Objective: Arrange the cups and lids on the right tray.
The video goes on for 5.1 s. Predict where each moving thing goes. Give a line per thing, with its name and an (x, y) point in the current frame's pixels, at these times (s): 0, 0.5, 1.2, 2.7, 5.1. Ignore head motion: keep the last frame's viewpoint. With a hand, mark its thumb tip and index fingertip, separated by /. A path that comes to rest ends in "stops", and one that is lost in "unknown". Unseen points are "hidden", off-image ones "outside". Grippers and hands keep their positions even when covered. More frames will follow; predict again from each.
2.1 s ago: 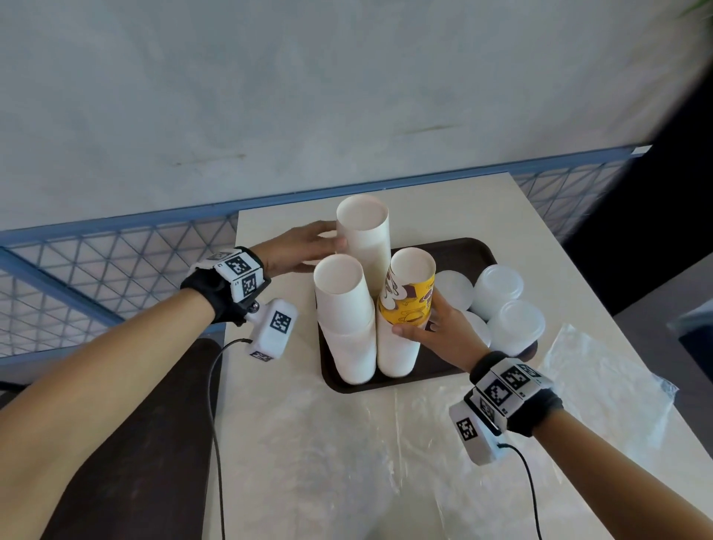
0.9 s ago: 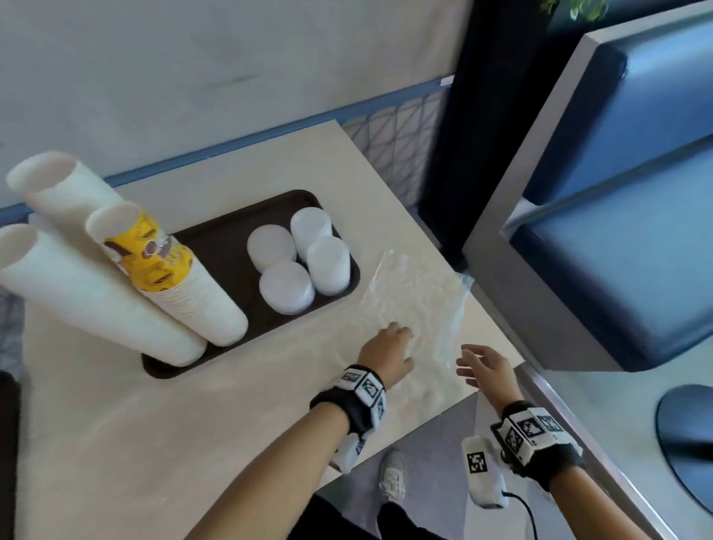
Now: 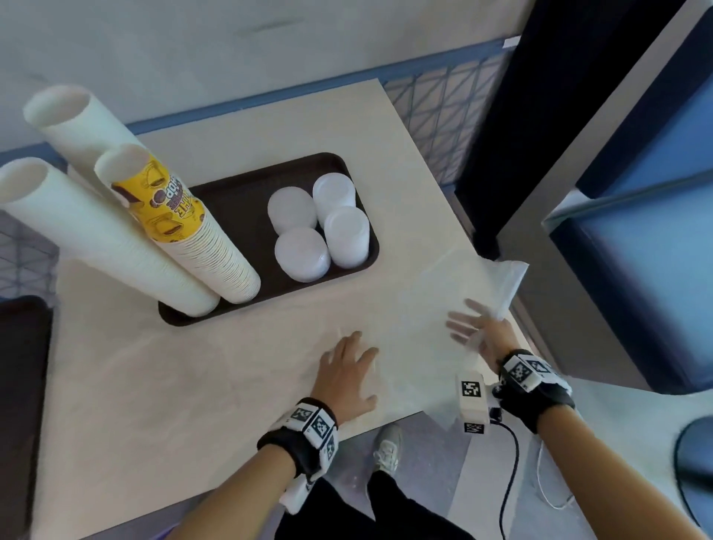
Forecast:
clear plastic bags: (462, 317) (530, 333) (395, 280) (321, 374) (308, 373)
left hand: (375, 392)/(376, 347) (341, 347)/(340, 351) (391, 281)/(395, 295) (156, 376)/(147, 388) (93, 340)/(101, 327)
right hand: (473, 328)/(464, 307) (540, 321)/(528, 322) (376, 308)/(365, 300) (327, 387)/(316, 361) (313, 372)/(309, 362)

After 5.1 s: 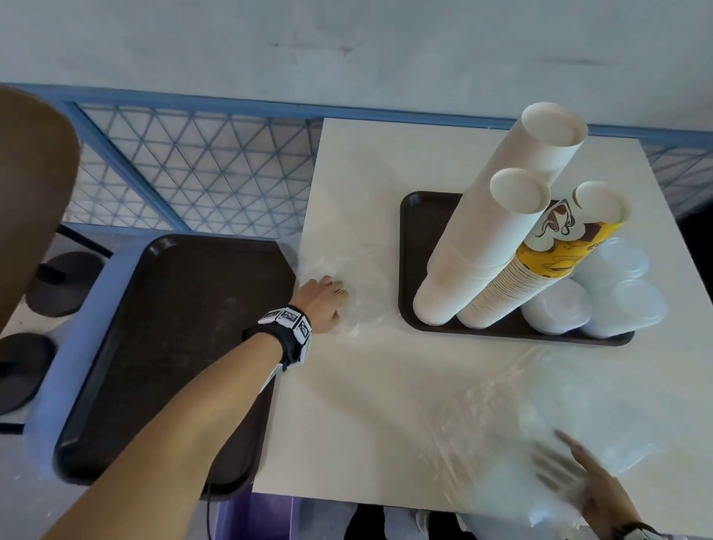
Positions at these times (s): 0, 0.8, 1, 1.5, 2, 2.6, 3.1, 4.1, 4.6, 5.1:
clear plastic bags: (540, 434) (505, 448) (501, 445) (523, 480) (531, 490) (686, 393) (527, 483) outside (209, 530) (242, 537)
small clear plastic wrapper: (340, 292) (373, 369) (455, 415) hidden hidden hidden hidden hidden hidden hidden
left hand: (335, 310)/(338, 299) (374, 384)/(367, 379) (463, 438)/(455, 407) (492, 476)/(518, 478) outside/(535, 470) outside/(626, 458) (493, 515)/(525, 463) outside outside outside
right hand: (573, 445)/(541, 422) (531, 438)/(511, 429) (538, 438)/(518, 428) (590, 434)/(548, 443) (561, 458)/(536, 423) outside (611, 539)/outside outside outside outside/(256, 515)

